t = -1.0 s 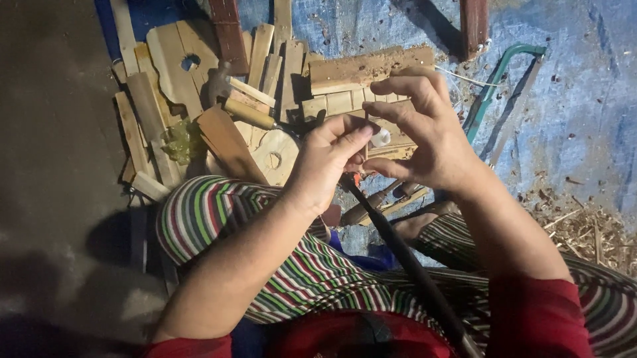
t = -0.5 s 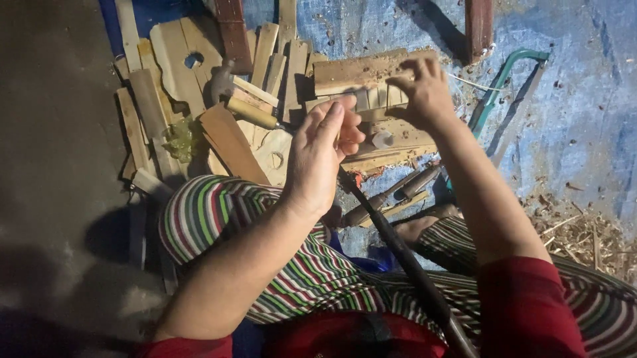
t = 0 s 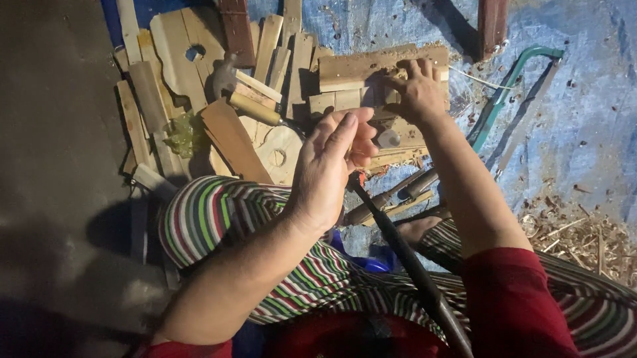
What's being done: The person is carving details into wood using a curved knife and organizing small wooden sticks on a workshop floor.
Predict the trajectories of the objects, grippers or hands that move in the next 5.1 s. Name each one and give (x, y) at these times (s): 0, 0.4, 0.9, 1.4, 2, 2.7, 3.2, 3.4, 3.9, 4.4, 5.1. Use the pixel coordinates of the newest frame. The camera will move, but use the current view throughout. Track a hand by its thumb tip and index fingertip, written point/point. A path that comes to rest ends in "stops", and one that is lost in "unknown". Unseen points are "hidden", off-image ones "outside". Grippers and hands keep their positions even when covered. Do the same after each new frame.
curved knife with long black handle: (392, 237) (392, 237) (392, 237) (392, 237) (392, 237) (392, 237) (392, 237) (392, 237) (392, 237) (388, 244) (405, 207)
thin wooden stick: hidden hidden hidden (359, 147) (361, 148) (409, 95) (412, 98) (414, 99) (417, 103) stops
small bunch of thin wooden sticks: (349, 150) (351, 154) (348, 153) (358, 152) (357, 156) (353, 149) (348, 147) (349, 148) (401, 150) (393, 160) (379, 155)
left hand: (349, 123)/(367, 115) (350, 125)/(370, 118) (346, 122)/(366, 115) (338, 116)/(373, 104) (343, 115)/(373, 103) (339, 113)/(366, 105) (340, 109)/(365, 106) (342, 109)/(366, 106) (400, 157)/(406, 144) (393, 168)/(395, 163) (376, 159)/(392, 156)
right hand: (385, 108)/(381, 80) (382, 108)/(380, 78) (388, 105)/(387, 69) (389, 137)/(398, 86) (355, 170)/(364, 116) (404, 97)/(405, 91) (385, 104)/(388, 94) (388, 98)/(393, 98) (406, 133)/(411, 135) (352, 177)/(356, 159) (383, 195)/(374, 178)

